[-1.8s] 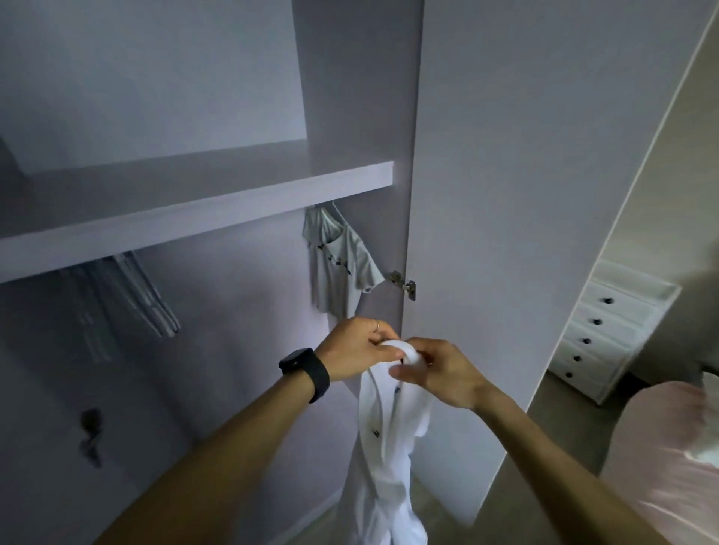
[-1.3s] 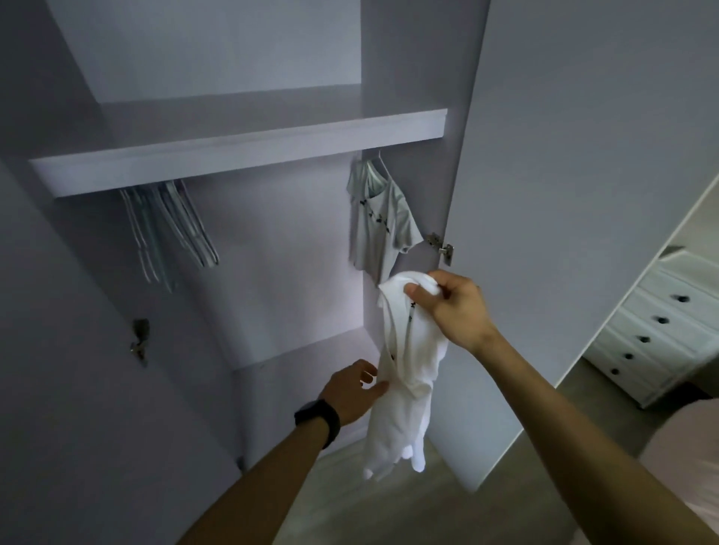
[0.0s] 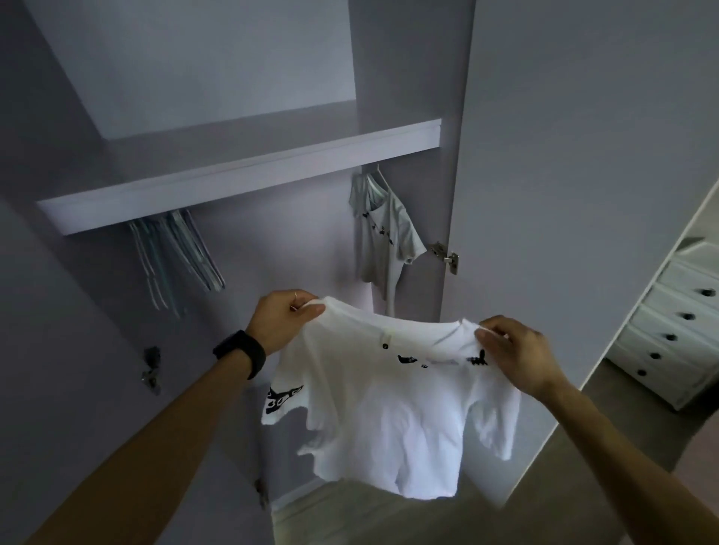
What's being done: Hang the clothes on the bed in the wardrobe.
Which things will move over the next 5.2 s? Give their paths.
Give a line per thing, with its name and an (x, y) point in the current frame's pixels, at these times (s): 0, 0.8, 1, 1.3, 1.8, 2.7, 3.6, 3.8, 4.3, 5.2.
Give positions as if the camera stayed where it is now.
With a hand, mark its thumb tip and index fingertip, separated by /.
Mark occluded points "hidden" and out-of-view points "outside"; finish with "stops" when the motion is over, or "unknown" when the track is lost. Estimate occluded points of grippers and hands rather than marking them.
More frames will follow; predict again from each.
white T-shirt with black cat print: (391, 405) (292, 391) (263, 392) (240, 396) (206, 379) (172, 415) (298, 420) (341, 429) (345, 483) (341, 430)
white wire hanger: hidden hidden hidden hidden hidden (205, 239) (277, 302) (315, 323) (354, 367) (374, 365)
left hand: (322, 307)/(319, 310) (259, 299)/(271, 294) (249, 308)/(249, 305) (216, 306)/(216, 303) (138, 322)/(129, 338) (95, 331)/(80, 317) (279, 347)/(273, 340) (294, 366)/(284, 370) (304, 404)/(318, 402) (259, 381)/(254, 393)
right hand: (483, 331)/(479, 335) (278, 301)/(274, 307) (255, 304)/(250, 307) (234, 304)/(231, 305) (228, 283)/(225, 277) (220, 237)/(223, 251) (355, 311)/(385, 336) (388, 355)/(384, 374) (363, 325)/(354, 350) (359, 338)/(362, 340)

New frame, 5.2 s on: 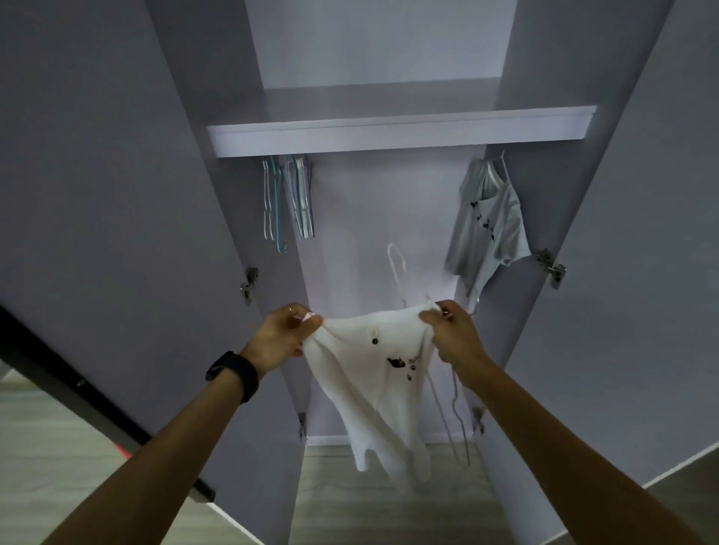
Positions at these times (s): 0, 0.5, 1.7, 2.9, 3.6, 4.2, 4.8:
white T-shirt with black cat print: (380, 388) (374, 419) (362, 336) (390, 319) (397, 346) (387, 358) (395, 354)
white wire hanger: (429, 343) (455, 340) (469, 111) (437, 211) (398, 201) (393, 233) (398, 238)
left hand: (323, 318)/(316, 326) (315, 364)/(309, 364) (368, 208)/(352, 223) (295, 170)/(292, 183) (346, 210)/(323, 233) (334, 239)/(334, 233) (353, 256)/(355, 251)
right hand: (422, 313)/(425, 316) (445, 330)/(451, 336) (510, 132)/(522, 157) (446, 200)/(475, 221) (394, 180)/(419, 196) (393, 220)/(415, 235) (401, 220)/(419, 237)

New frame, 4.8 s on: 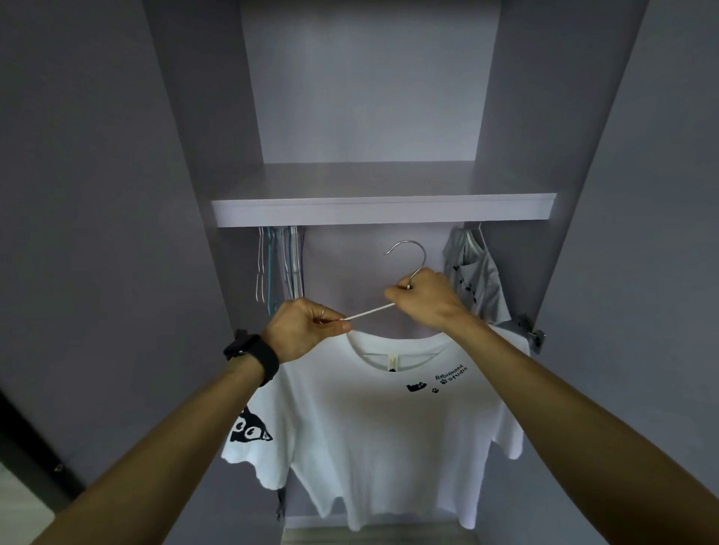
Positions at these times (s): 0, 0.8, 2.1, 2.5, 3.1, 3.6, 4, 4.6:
white T-shirt with black cat print: (388, 427) (374, 454) (467, 416) (469, 363) (452, 306) stops
white wire hanger: (391, 310) (382, 338) (457, 306) (455, 279) (461, 234) (457, 237) (461, 224) hidden
left hand: (348, 326)/(349, 321) (375, 325)/(370, 336) (432, 279)/(423, 248) (408, 228)/(409, 199) (405, 226)/(409, 201) (407, 229)/(405, 201) (435, 242)/(422, 218) (587, 532)/(611, 503)
right hand: (393, 293)/(410, 311) (454, 354)/(447, 368) (482, 329)/(482, 335) (473, 297)/(477, 300) (469, 245)/(477, 243) (460, 253)/(468, 250) (486, 276)/(486, 268) outside

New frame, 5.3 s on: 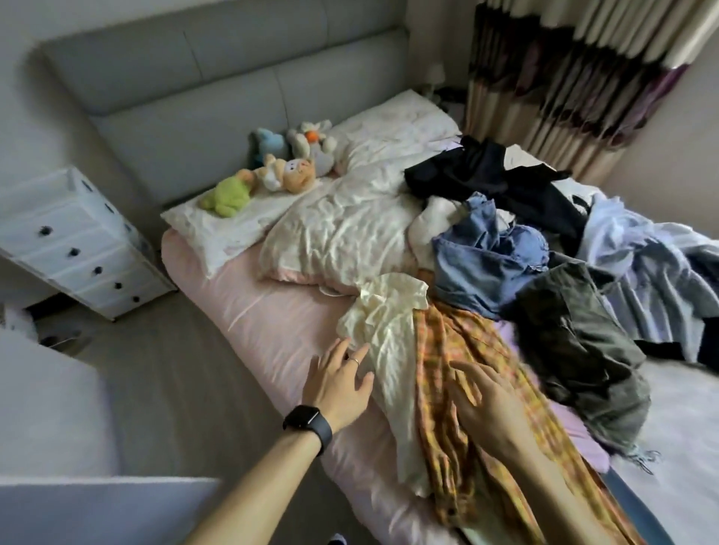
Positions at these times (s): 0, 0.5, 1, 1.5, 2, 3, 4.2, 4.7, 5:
orange plaid shirt: (483, 421) (483, 421) (480, 421) (517, 387) (540, 375) outside outside outside outside
left hand: (371, 370)/(367, 341) (397, 337)/(392, 319) (405, 349)/(405, 331) (471, 291)/(479, 257) (519, 261)/(524, 260) unknown
right hand: (449, 385)/(449, 366) (449, 328)/(463, 319) (447, 315)/(445, 319) (542, 283)/(545, 294) (636, 282)/(631, 250) unknown

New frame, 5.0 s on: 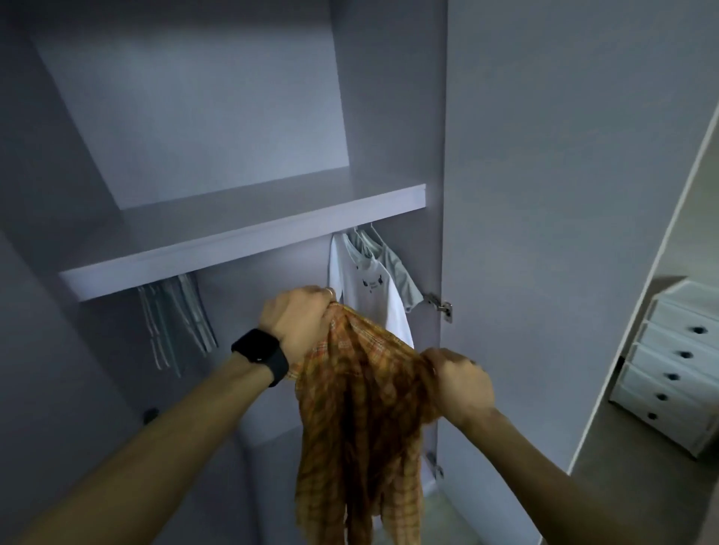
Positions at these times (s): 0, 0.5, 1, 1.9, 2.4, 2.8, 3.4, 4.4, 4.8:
orange plaid shirt: (362, 427) (335, 442) (322, 428) (296, 451) (170, 485) (170, 492) (165, 501) (173, 498) (251, 508)
purple wire hanger: hidden hidden hidden (208, 302) (208, 302) (200, 316) (194, 322) (231, 282) (284, 325)
left hand: (336, 301)/(330, 303) (273, 338)/(279, 335) (291, 324)/(291, 324) (236, 406)/(232, 418) (105, 421)/(98, 396) (113, 421)/(96, 394) (115, 418)/(97, 398) (99, 428)/(92, 411) (253, 403)/(244, 397)
right hand: (425, 365)/(427, 366) (378, 340)/(369, 339) (342, 331)/(341, 330) (280, 360)/(273, 353) (215, 328)/(224, 323) (201, 332)/(202, 340) (151, 348)/(152, 359) (231, 279)/(240, 297) (321, 326)/(345, 347)

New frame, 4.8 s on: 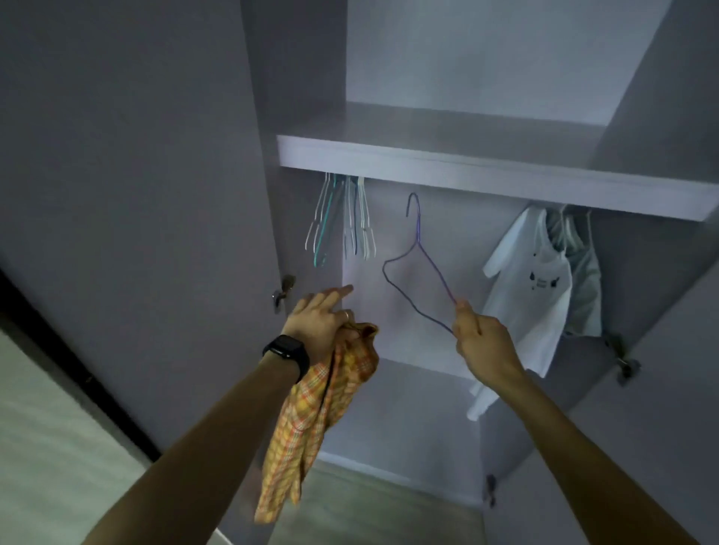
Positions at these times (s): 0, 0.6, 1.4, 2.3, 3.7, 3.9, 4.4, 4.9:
orange plaid shirt: (312, 410) (451, 518) (475, 514) (456, 456) (454, 444) (459, 442) (413, 421) (417, 428)
purple wire hanger: (421, 281) (487, 389) (525, 413) (549, 376) (528, 346) (538, 299) (442, 297) (433, 323)
left hand: (358, 331)/(355, 320) (391, 414)/(405, 415) (462, 410)/(458, 399) (381, 345)/(375, 343) (464, 326)/(461, 315) (476, 284)/(471, 272) (386, 273)/(385, 257) (368, 304)/(380, 275)
right hand: (459, 304)/(472, 342) (554, 497)/(529, 476) (484, 429)/(485, 427) (529, 364)/(525, 372) (536, 335)/(546, 328) (489, 393)/(497, 382) (516, 325)/(520, 337) (506, 250)/(507, 255)

